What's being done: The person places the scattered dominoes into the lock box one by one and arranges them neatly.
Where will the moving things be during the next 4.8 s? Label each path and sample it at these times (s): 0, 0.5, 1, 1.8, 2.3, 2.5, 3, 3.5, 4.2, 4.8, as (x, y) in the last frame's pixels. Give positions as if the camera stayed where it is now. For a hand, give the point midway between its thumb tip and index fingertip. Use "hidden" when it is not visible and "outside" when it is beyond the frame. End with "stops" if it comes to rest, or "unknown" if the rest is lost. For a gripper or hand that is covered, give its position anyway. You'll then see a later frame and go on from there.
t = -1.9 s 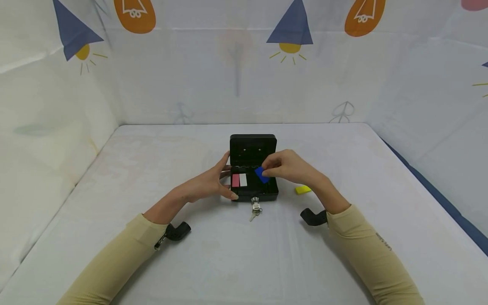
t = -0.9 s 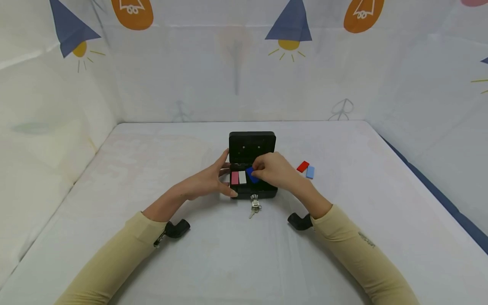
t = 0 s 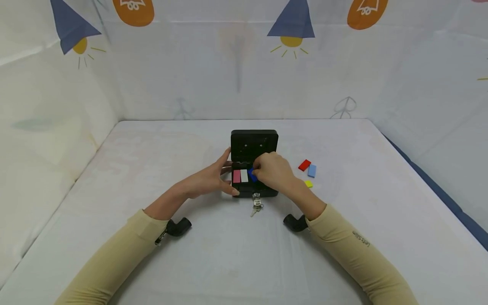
right hand: (253, 172) (253, 173) (250, 176) (250, 176) (257, 174) (260, 171) (276, 162) (292, 160) (306, 166) (312, 170)

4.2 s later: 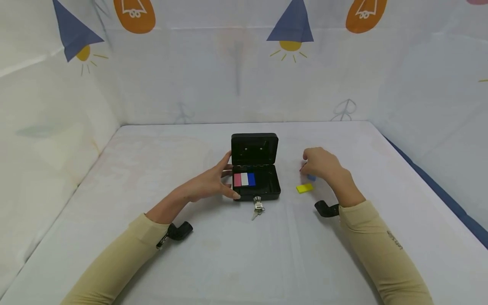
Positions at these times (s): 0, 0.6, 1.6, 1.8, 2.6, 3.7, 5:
red domino: (302, 169) (304, 167) (303, 165) (301, 165) (294, 164) (279, 168) (262, 178)
right hand: (307, 169) (312, 172) (307, 169) (304, 167) (295, 166) (279, 171) (260, 180)

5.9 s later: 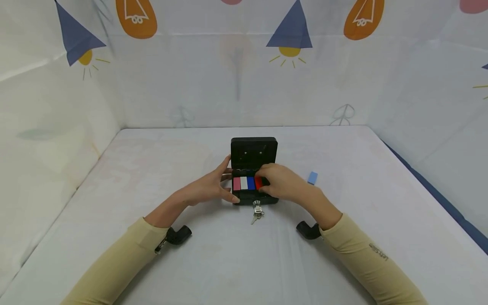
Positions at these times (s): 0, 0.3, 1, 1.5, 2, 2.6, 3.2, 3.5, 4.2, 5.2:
right hand: (257, 186) (257, 187) (257, 188) (256, 187) (257, 185) (261, 179) (276, 173) (281, 172) (296, 172) (313, 179)

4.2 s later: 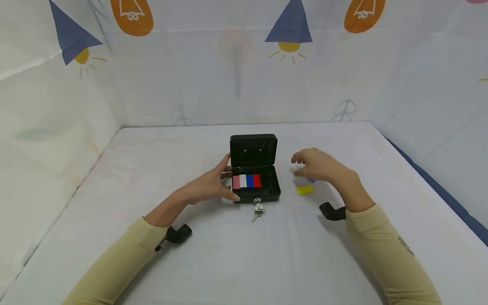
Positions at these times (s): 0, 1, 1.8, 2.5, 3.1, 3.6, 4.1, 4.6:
light blue domino: (312, 180) (313, 173) (313, 171) (307, 171) (301, 170) (296, 169) (290, 169) (284, 170)
right hand: (296, 170) (313, 176) (315, 175) (309, 171) (303, 170) (295, 170) (289, 171) (283, 173)

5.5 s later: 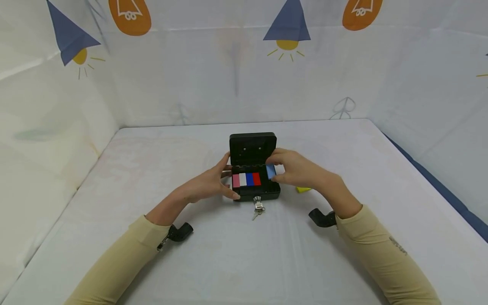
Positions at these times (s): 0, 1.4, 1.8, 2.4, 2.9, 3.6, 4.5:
light blue domino: (271, 171) (263, 178) stops
right hand: (270, 173) (263, 180) (263, 182) (263, 182) (264, 184) (263, 180) (276, 172)

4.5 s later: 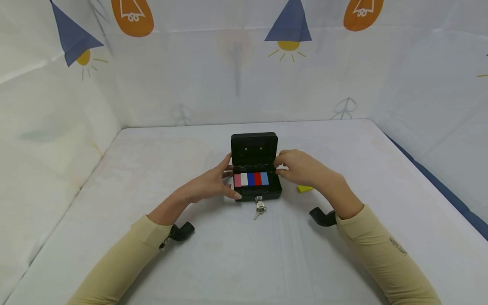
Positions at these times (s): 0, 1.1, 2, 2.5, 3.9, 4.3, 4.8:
yellow domino: (304, 188) (306, 189) (299, 180) (300, 178) (288, 173) (280, 172) (274, 174)
right hand: (277, 172) (305, 189) (304, 183) (302, 181) (289, 175) (281, 174) (275, 176)

